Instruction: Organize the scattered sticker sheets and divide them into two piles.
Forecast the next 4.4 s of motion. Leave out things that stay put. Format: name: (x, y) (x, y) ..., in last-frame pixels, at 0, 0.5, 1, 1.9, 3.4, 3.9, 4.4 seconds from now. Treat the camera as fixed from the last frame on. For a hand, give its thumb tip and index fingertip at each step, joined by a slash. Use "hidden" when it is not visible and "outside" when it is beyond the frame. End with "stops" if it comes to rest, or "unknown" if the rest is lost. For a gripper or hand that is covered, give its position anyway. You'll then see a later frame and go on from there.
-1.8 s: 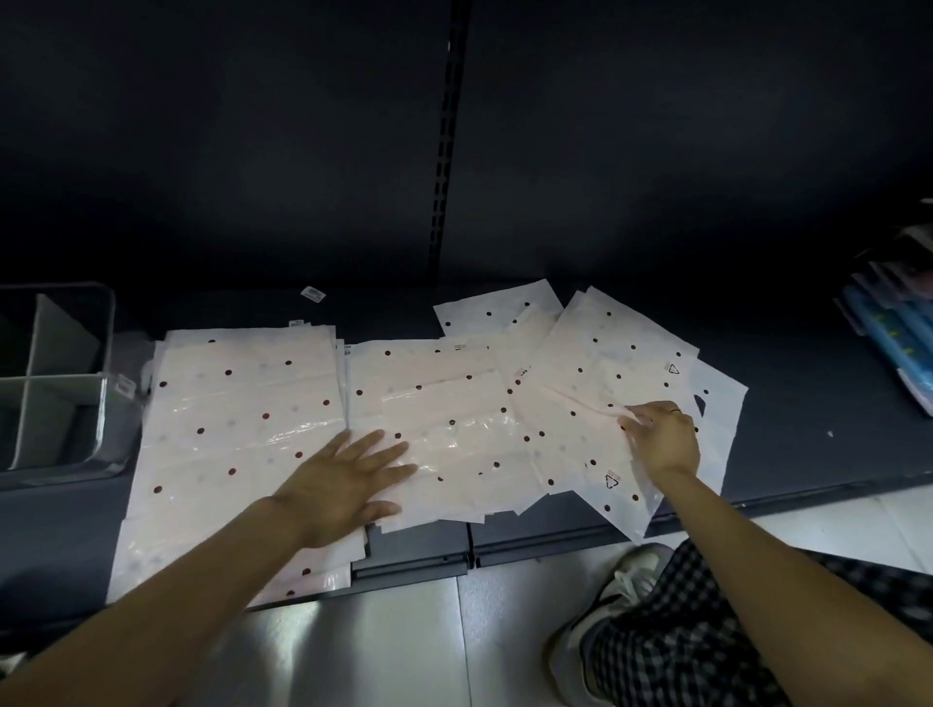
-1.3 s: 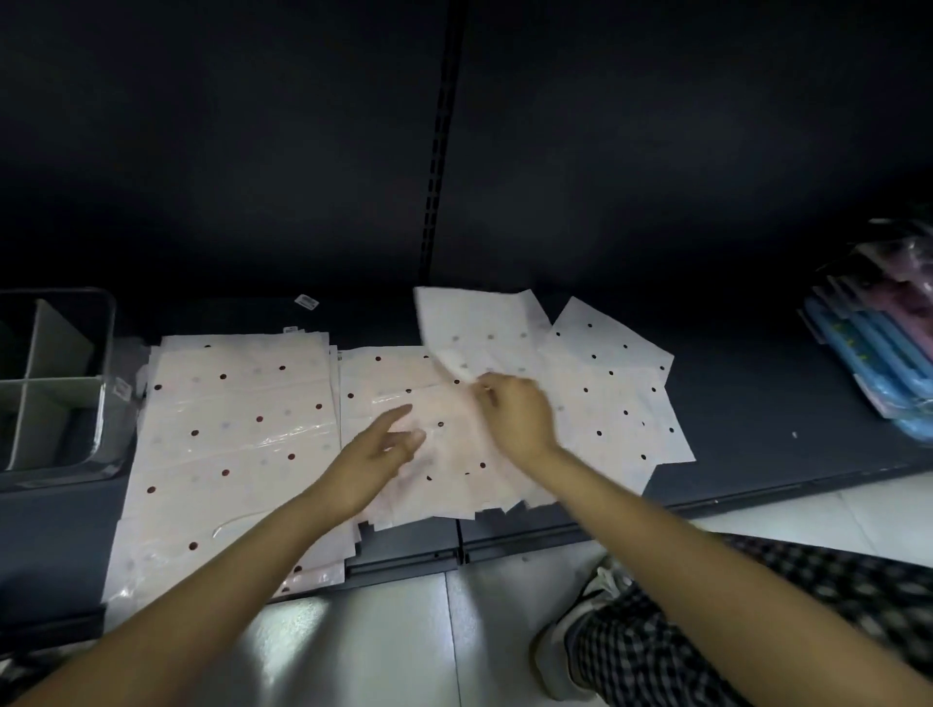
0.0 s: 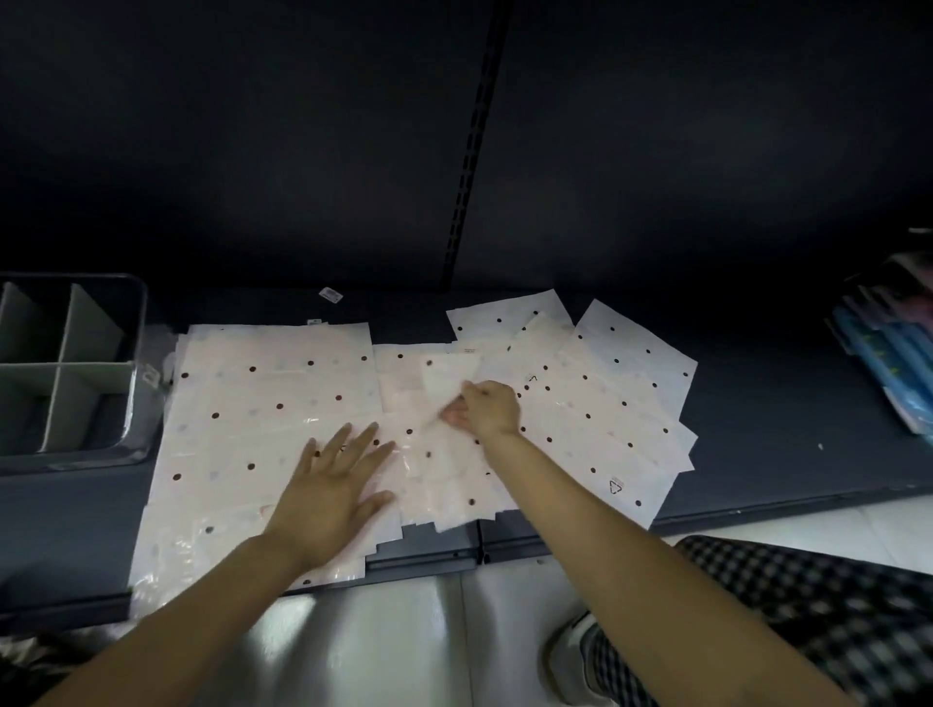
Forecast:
large pink polka-dot sheet: (590, 423) (590, 423) (585, 403) (267, 455) (262, 443) (262, 443) hidden
small pink polka-dot sheet: hidden hidden hidden (616, 436) (454, 445) (446, 438) (446, 438)
large pink polka-dot sheet: hidden hidden hidden hidden (603, 425) (516, 398) (281, 466)
left hand: (384, 493)/(389, 434) (321, 498)/(318, 445) (393, 464)/(389, 424) (213, 460)/(175, 402) (403, 493)/(400, 474) (451, 452)/(440, 420) (284, 438)/(244, 415)
right hand: (462, 384)/(455, 399) (577, 445)/(591, 420) (586, 378)/(572, 386) (563, 433)/(596, 408) (574, 429)/(577, 417) (524, 391)/(508, 387) (561, 430)/(586, 399)

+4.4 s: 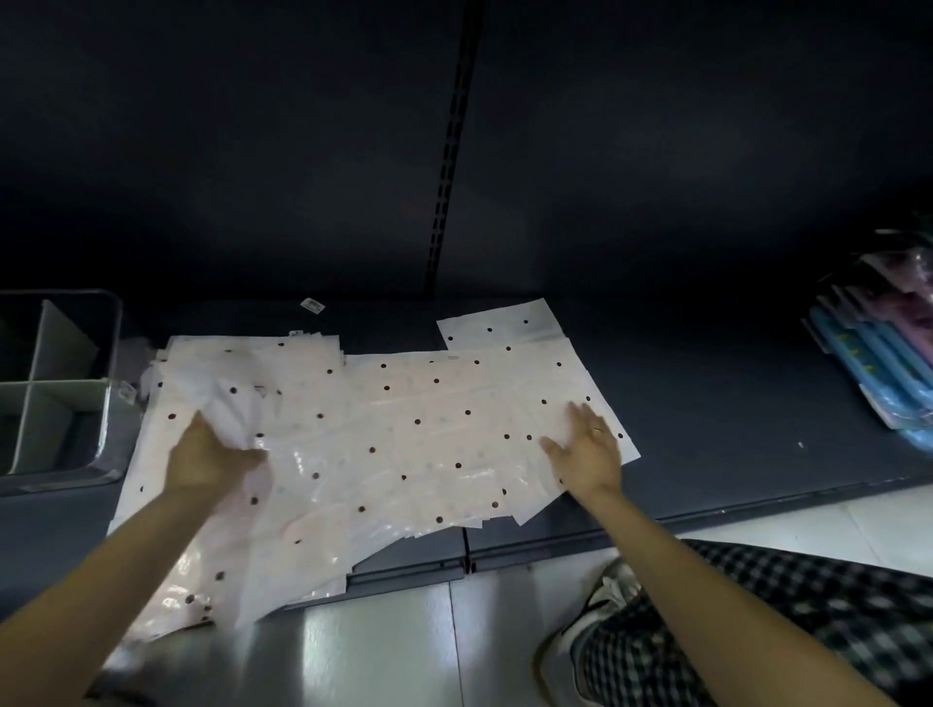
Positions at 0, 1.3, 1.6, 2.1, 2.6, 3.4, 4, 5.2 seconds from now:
large pink polka-dot sheet: (262, 481) (219, 467) stops
small pink polka-dot sheet: (554, 415) (389, 422) (415, 442) (415, 461) (415, 461) hidden hidden hidden
small pink polka-dot sheet: hidden (554, 399) (562, 410) (564, 347) (393, 392) (418, 438) stops
large pink polka-dot sheet: (503, 327) (503, 327) (503, 327) (503, 327) (503, 327) (503, 327) (572, 428) hidden
left hand: (266, 452)/(225, 430) (385, 433)/(343, 409) (389, 441)/(318, 400) (462, 437)/(449, 412) (395, 373)/(389, 398) (368, 476)/(387, 479) (333, 477)/(327, 522) (237, 472)/(236, 430)
right hand: (547, 435)/(571, 404) (544, 407)/(572, 373) (581, 441)/(581, 427) (600, 361)/(583, 370) (490, 392)/(489, 361) (483, 398)/(489, 355) (594, 434)/(591, 442) (299, 429)/(293, 415)

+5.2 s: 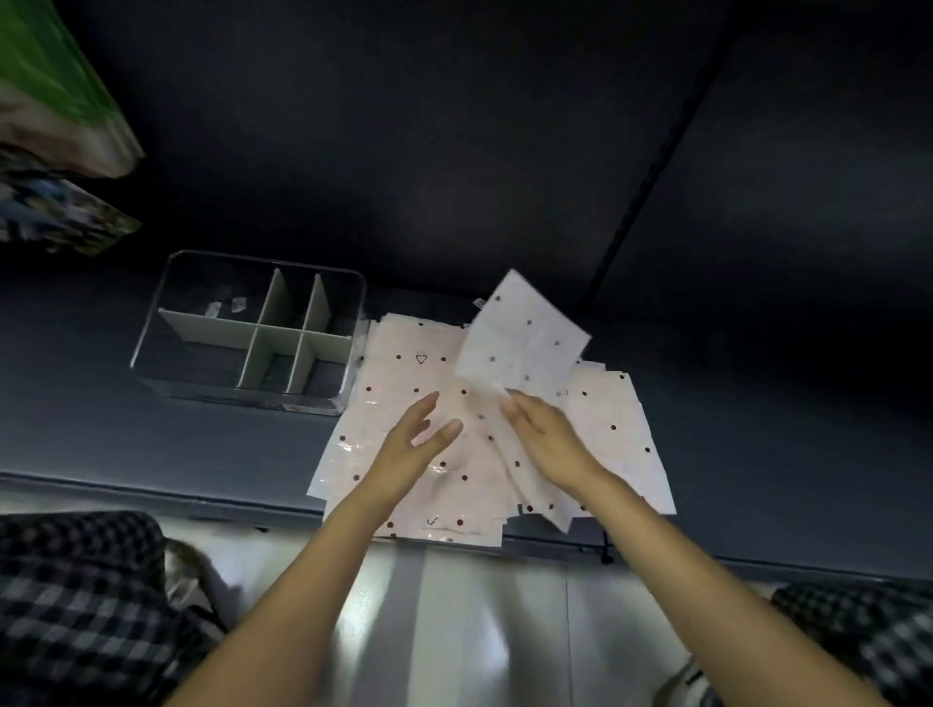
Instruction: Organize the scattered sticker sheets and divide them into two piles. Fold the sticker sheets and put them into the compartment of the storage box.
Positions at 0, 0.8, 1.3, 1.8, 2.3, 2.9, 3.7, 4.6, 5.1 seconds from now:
large pink polka-dot sheet: (522, 386) (388, 412) (358, 444) (331, 428) (373, 412) (373, 424) (381, 438) (332, 436) (361, 417)
left hand: (460, 421)/(445, 392) (390, 468)/(399, 457) (388, 428)/(417, 448) (344, 402)/(375, 412) (425, 496)/(422, 455) (418, 534)/(421, 460) (414, 498)/(422, 461) (376, 461)/(366, 467) (412, 485)/(418, 436)
right hand: (502, 399)/(488, 388) (445, 475)/(448, 444) (510, 510)/(489, 454) (515, 470)/(492, 460) (497, 412)/(519, 428) (413, 488)/(419, 449) (488, 504)/(469, 490) (451, 472)/(452, 476) (465, 424)/(463, 434)

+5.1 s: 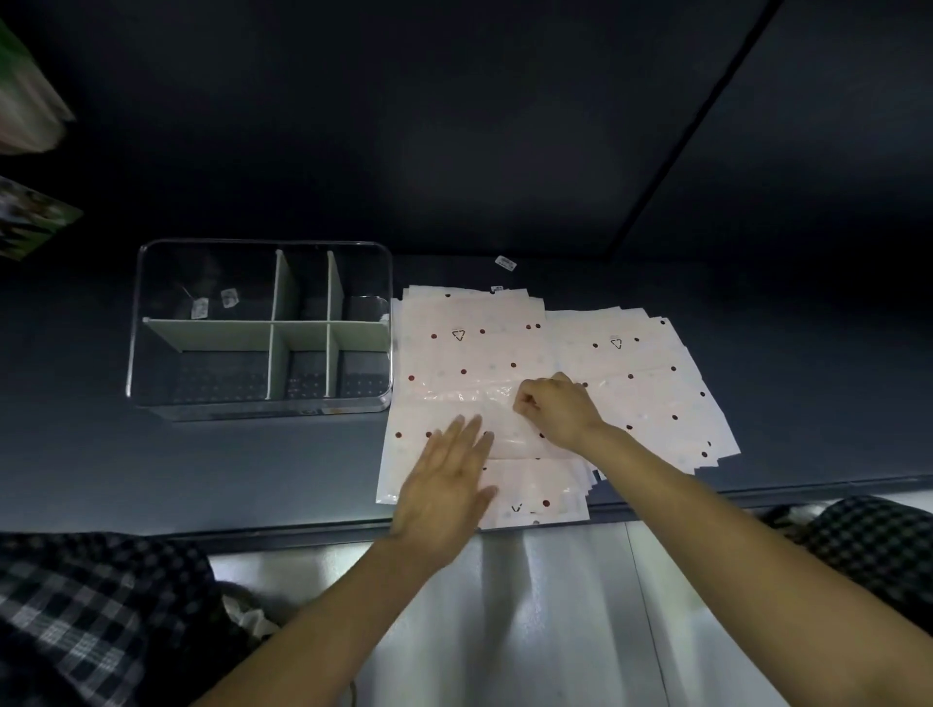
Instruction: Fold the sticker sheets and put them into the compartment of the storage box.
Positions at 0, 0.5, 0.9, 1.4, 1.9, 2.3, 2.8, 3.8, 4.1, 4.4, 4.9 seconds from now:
large pink polka-dot sheet: (493, 430) (488, 436) (494, 441) (497, 445) (516, 482) (506, 461) (490, 445) (480, 447) (481, 447) (478, 426) (286, 327)
left hand: (495, 475)/(488, 421) (497, 505)/(489, 441) (498, 507)/(499, 445) (491, 495)/(488, 455) (490, 506)/(496, 447) (474, 475)/(483, 464) (468, 454)/(459, 467) (493, 494)/(497, 433) (490, 483)/(475, 415) (470, 436)/(477, 409) (241, 335)/(218, 339)
right hand: (524, 398)/(521, 408) (485, 427)/(479, 396) (528, 444)/(544, 401) (500, 430)/(515, 410) (521, 478)/(538, 454) (562, 476)/(528, 445) (503, 454)/(517, 457) (491, 465)/(487, 415) (503, 503)/(497, 457) (539, 466)/(498, 429) (283, 271)/(287, 288)

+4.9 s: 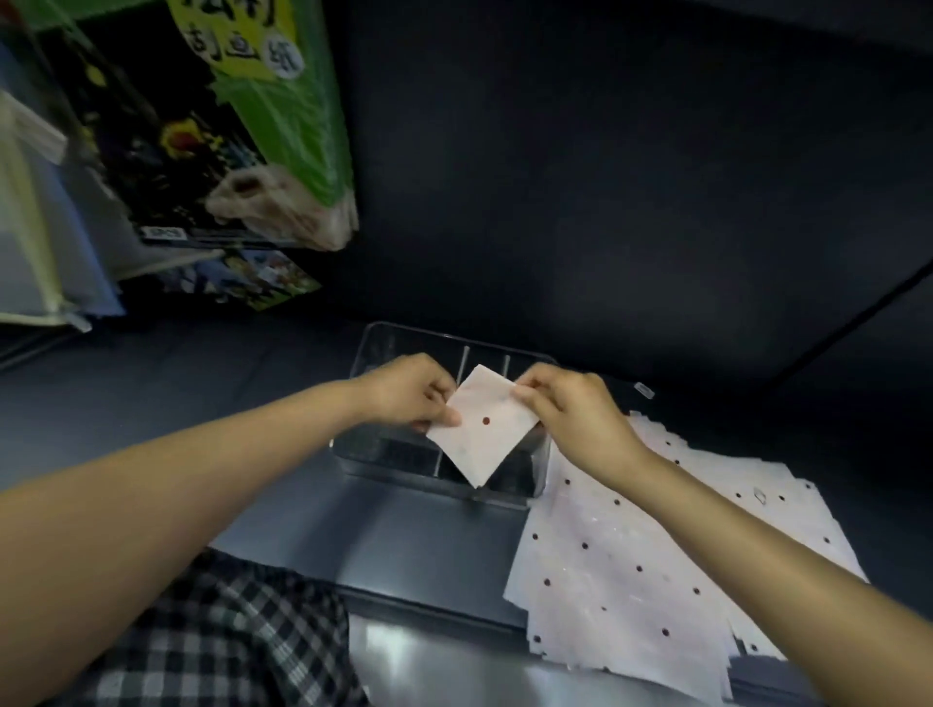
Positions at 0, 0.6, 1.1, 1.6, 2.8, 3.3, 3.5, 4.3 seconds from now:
large pink polka-dot sheet: (620, 561) (620, 561) (620, 561) (620, 561) (639, 527) (610, 511) (612, 513) (615, 557)
large pink polka-dot sheet: (484, 423) (406, 361) (387, 359) (409, 368) stops
left hand: (457, 424)/(447, 426) (359, 421)/(365, 392) (365, 419)/(367, 391) (515, 532)/(520, 507) (566, 522)/(563, 487) (604, 618)/(600, 544) (608, 628)/(609, 557) (602, 614)/(602, 560)
right hand: (515, 384)/(512, 397) (419, 343)/(418, 336) (381, 372)/(383, 389) (568, 509)/(559, 480) (679, 505)/(680, 511) (640, 469)/(646, 470) (650, 467)/(658, 449) (672, 625)/(668, 599)

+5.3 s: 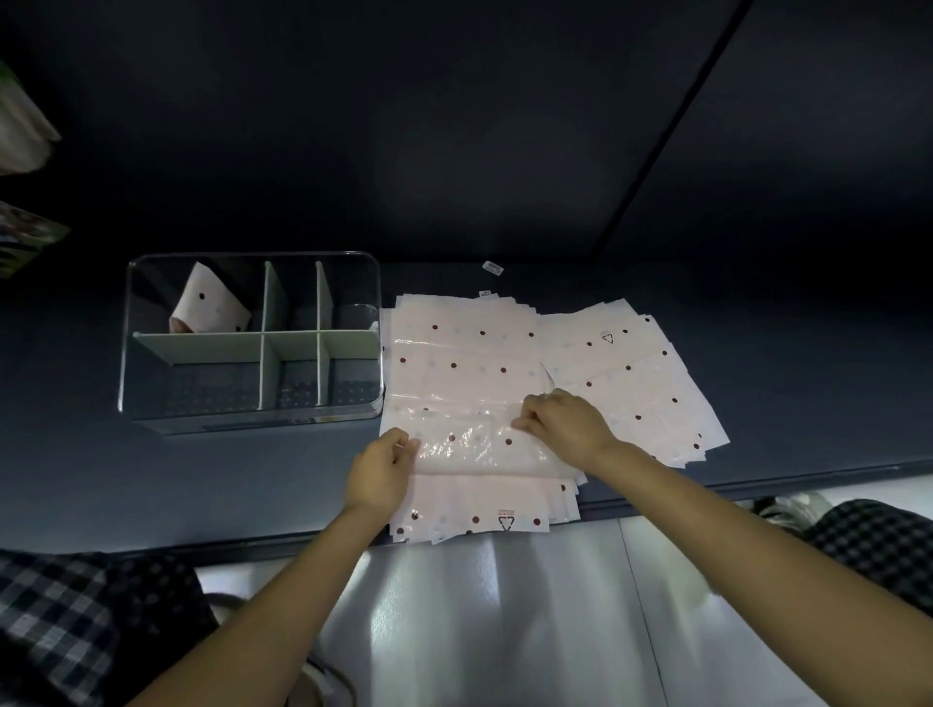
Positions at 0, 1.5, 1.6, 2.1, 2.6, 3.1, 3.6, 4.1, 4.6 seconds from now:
large pink polka-dot sheet: (481, 445) (493, 446) (493, 444) (504, 459) (491, 481) (486, 454) (484, 449) (483, 449) (490, 439)
left hand: (412, 436)/(405, 455) (488, 492)/(469, 425) (488, 493)/(469, 425) (488, 512)/(480, 443) (430, 542)/(467, 493) (453, 489)/(455, 486) (463, 473)/(457, 450) (481, 475)/(468, 411) (463, 452)/(493, 410)
right hand: (514, 416)/(529, 419) (535, 439)/(558, 409) (535, 427)/(543, 397) (529, 457)/(543, 460) (552, 478)/(536, 462) (494, 477)/(508, 489) (497, 451)/(523, 475) (497, 451)/(516, 478) (504, 437)/(522, 435)

